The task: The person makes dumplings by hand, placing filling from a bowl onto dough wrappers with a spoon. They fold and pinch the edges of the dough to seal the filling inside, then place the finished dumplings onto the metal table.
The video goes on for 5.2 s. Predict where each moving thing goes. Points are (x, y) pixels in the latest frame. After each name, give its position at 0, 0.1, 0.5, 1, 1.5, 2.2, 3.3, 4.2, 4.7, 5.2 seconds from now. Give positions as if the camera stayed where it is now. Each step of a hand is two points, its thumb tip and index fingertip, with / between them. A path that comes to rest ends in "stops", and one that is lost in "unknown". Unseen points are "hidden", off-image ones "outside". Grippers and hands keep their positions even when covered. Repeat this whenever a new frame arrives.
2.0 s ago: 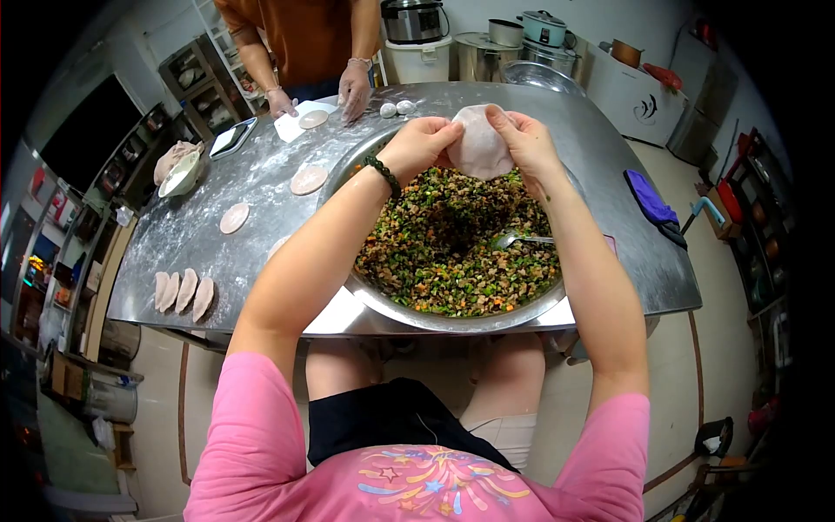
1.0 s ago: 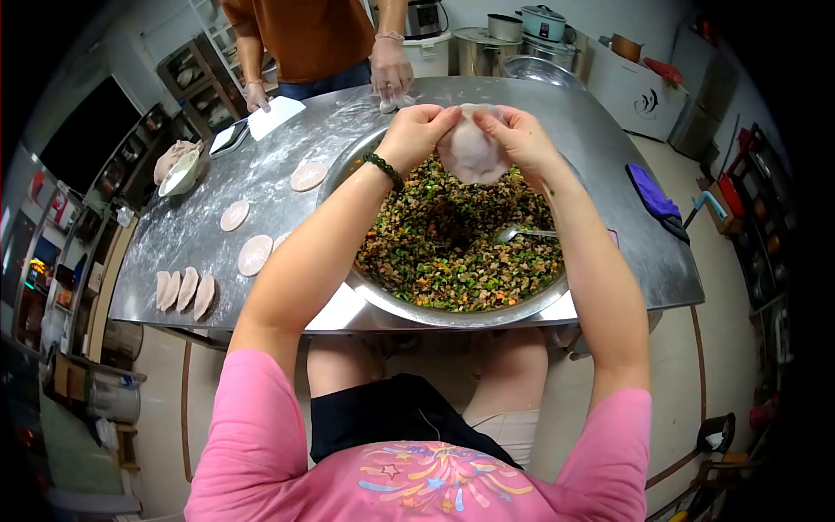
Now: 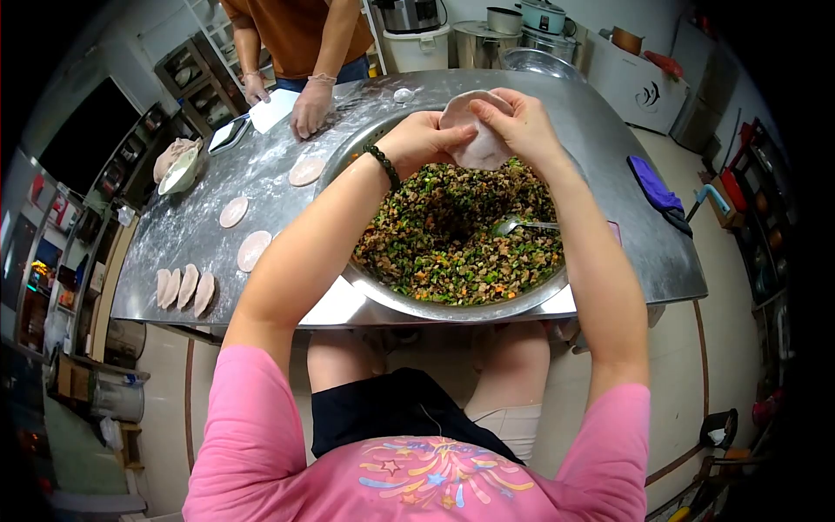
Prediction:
round dough wrapper (dumpling): (478, 130) (472, 133) (477, 141) (476, 132) (461, 125) (358, 184) (430, 181) (434, 153) (435, 104) (429, 104)
metal spoon: (522, 224) (522, 224) (522, 224) (522, 224) (522, 224) (506, 163) (448, 172) (517, 222) stops
left hand: (473, 129)/(475, 138) (467, 118)/(471, 122) (473, 132)/(474, 137) (472, 128)/(476, 132) (412, 85)/(490, 106) (335, 162)/(366, 143) (402, 158)/(437, 145) (385, 118)/(444, 116) (461, 96)/(477, 108) (431, 106)/(441, 86)
right hand: (473, 105)/(474, 105) (468, 115)/(470, 111) (470, 116)/(471, 110) (473, 102)/(474, 98) (436, 76)/(446, 87) (535, 181)/(534, 182) (506, 195)/(477, 173) (505, 184)/(499, 155) (443, 94)/(446, 85) (462, 108)/(462, 101)

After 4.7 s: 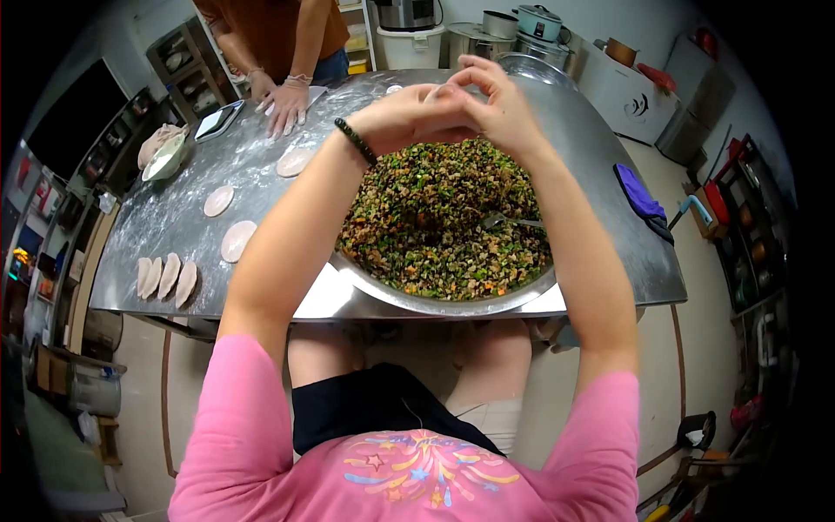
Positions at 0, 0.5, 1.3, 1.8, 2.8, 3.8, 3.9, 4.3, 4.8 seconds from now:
round dough wrapper (dumpling): (437, 102) (430, 101) (432, 104) (430, 103) (437, 118) (409, 164) (370, 229) (306, 360) (316, 353)
left hand: (465, 96)/(478, 108) (433, 104)/(443, 85) (432, 106)/(442, 89) (439, 109)/(448, 91) (454, 132)/(458, 91) (383, 138)/(376, 71) (236, 288)/(312, 151) (287, 366)/(317, 337) (301, 371)/(326, 335)
right hand: (446, 93)/(448, 84) (463, 107)/(462, 100) (461, 106)/(462, 100) (458, 105)/(459, 100) (455, 115)/(456, 109) (422, 181)/(418, 121) (377, 274)/(382, 206) (317, 359)/(313, 343) (332, 355)/(333, 342)

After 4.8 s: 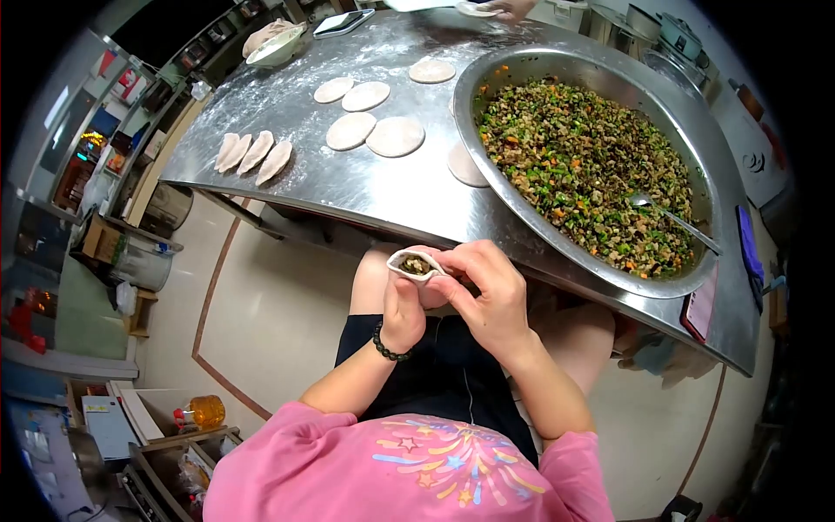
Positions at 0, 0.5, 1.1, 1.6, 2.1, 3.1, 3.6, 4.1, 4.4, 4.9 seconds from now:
round dough wrapper (dumpling): (420, 270) (433, 278) (445, 288) (429, 263) (414, 239) (428, 252) (432, 262) (437, 271) (428, 289) (241, 157)
left hand: (396, 286)/(435, 254) (430, 297)/(451, 259) (461, 298)/(467, 272) (474, 308)/(471, 281) (379, 228)/(429, 210) (390, 224)/(442, 219) (399, 230)/(445, 241) (421, 249)/(451, 256) (413, 250)/(451, 276) (250, 143)/(256, 146)
right hand: (439, 278)/(447, 263) (453, 290)/(464, 272) (465, 297)/(470, 283) (458, 308)/(462, 287) (428, 293)/(441, 295) (451, 282)/(470, 283) (453, 280)/(470, 279) (459, 280)/(474, 283) (472, 267)/(473, 276) (414, 286)/(424, 292)

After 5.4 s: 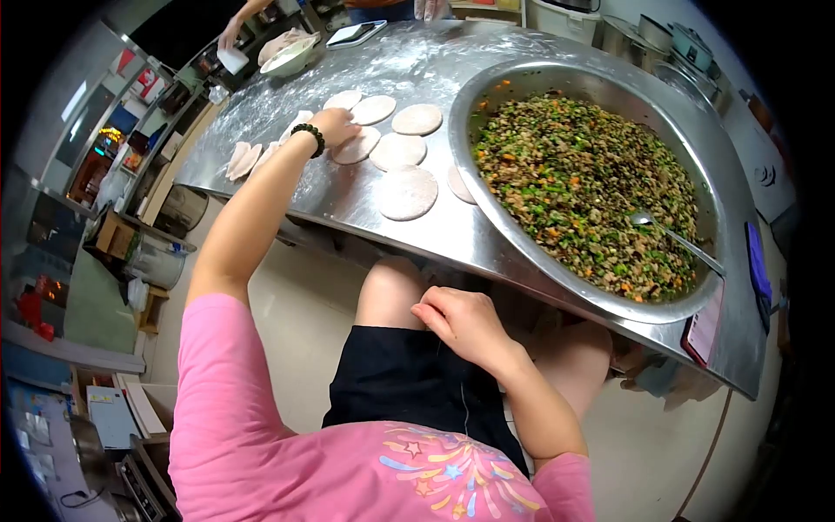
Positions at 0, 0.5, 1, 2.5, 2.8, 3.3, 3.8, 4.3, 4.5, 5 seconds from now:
round dough wrapper (dumpling): (355, 145) (352, 135) (462, 332) (505, 341) (507, 340) (507, 347) (508, 343) stops
left hand: (358, 130)/(349, 121) (348, 122)/(345, 120) (462, 299)/(466, 308) (498, 310)/(506, 320) (504, 316)/(511, 328) (497, 318)/(502, 328) (496, 318)/(502, 329) (494, 315)/(494, 327) (495, 317)/(493, 327) (500, 313)/(501, 328)
right hand: (421, 310)/(432, 310) (428, 316)/(444, 315) (466, 315)/(477, 315) (513, 321)/(516, 318) (516, 320)/(516, 315) (513, 323)/(517, 320) (514, 318)/(513, 315) (511, 319)/(512, 319) stops

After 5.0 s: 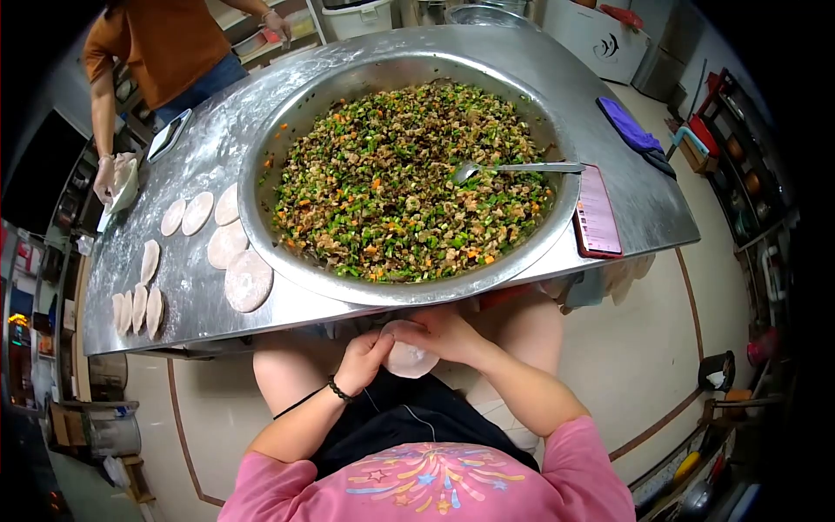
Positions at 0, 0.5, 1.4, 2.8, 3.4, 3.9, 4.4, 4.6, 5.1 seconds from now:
metal spoon: (514, 167) (514, 167) (514, 167) (514, 167) (514, 167) (508, 167) (485, 143) (474, 177) (471, 135)
round dough wrapper (dumpling): (411, 350) (407, 345) (408, 357) (409, 362) (405, 367) (411, 380) (394, 400) (395, 417) (386, 232)
left hand: (389, 334)/(400, 344) (386, 338)/(394, 346) (402, 357)/(408, 345) (401, 351)/(412, 345) (376, 328)/(426, 342) (381, 336)/(435, 337) (361, 362)/(405, 354) (349, 368)/(411, 367) (302, 198)/(381, 173)
right hand: (398, 336)/(411, 332) (400, 332)/(402, 323) (397, 347)/(405, 337) (401, 341)/(406, 334) (396, 353)/(400, 348) (543, 179)/(548, 157) (522, 150)/(521, 145) (494, 175)/(489, 176) (496, 134)/(481, 147)

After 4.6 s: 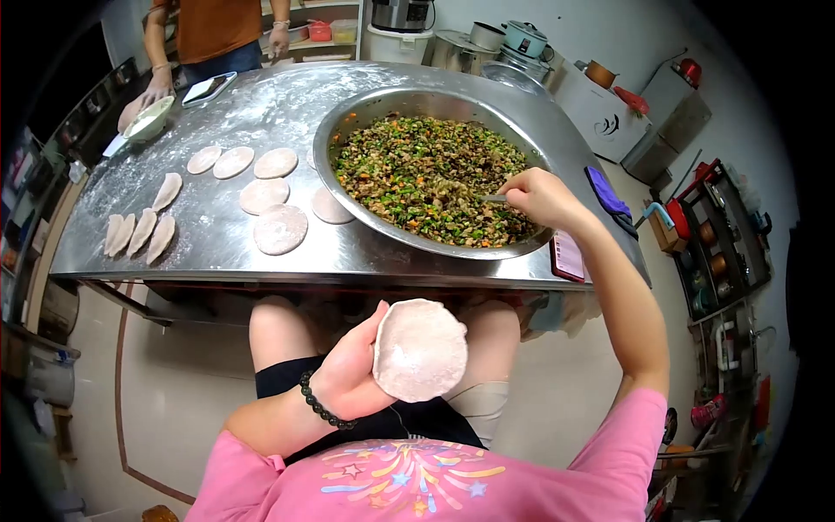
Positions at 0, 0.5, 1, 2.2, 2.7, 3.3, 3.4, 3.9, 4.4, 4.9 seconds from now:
metal spoon: (489, 198) (499, 167) (474, 164) (469, 159) (519, 149) (519, 200) stops
round dough wrapper (dumpling): (420, 350) (444, 206) (441, 166) (425, 162) (421, 162) (429, 162) (455, 182) (391, 337) (377, 341) (383, 337)
left hand: (390, 301)/(441, 307) (395, 164)/(452, 167) (419, 144)/(449, 134) (405, 139)/(435, 129) (403, 134)/(436, 125) (393, 128)/(441, 131) (421, 134)/(472, 147) (395, 350)/(414, 327) (381, 365)/(376, 323) (385, 359)/(382, 322)
right hand: (511, 196)/(505, 197) (521, 168)/(508, 175) (523, 188)/(504, 167) (519, 191)/(504, 170) (551, 182)/(541, 164) (542, 206)/(544, 178) (511, 218)/(523, 175) (403, 350)/(408, 337) (399, 362)/(406, 328) (413, 345)/(418, 333)

